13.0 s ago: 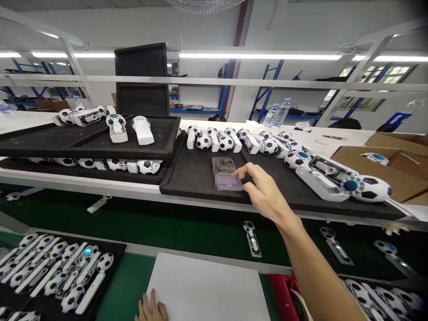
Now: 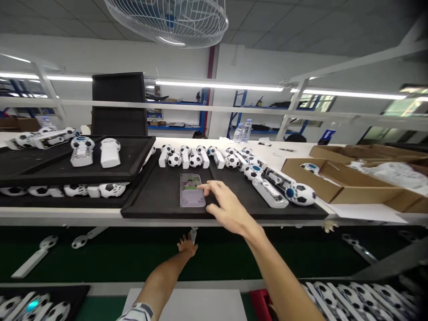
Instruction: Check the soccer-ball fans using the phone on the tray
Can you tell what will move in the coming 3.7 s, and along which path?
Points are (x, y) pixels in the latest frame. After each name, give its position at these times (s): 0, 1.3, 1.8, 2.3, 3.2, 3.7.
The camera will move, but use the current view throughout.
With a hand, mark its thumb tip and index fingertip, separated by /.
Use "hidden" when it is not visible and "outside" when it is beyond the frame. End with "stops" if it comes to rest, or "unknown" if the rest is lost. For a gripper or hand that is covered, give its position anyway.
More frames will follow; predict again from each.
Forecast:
white soccer-ball handheld fan: (193, 235) outside outside outside outside outside
left hand: (196, 244)/(191, 236) outside/(176, 310) outside/(155, 299) outside outside outside/(156, 315)
right hand: (210, 206)/(208, 199) (202, 210)/(195, 201) (197, 209)/(193, 202) (194, 209)/(190, 203) (198, 209)/(196, 200) (198, 209)/(197, 201)

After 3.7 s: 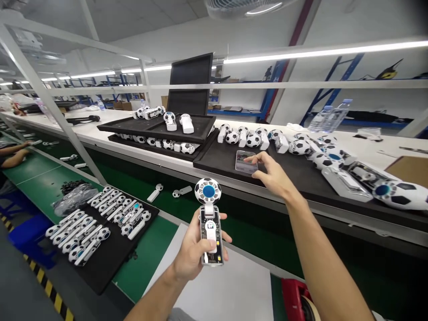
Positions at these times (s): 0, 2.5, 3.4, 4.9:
white soccer-ball handheld fan: (210, 221) (152, 194) (211, 242) (218, 191)
left hand: (219, 241)/(218, 214) (178, 196)/(173, 193) (213, 238)/(212, 239) (194, 212)/(188, 205)

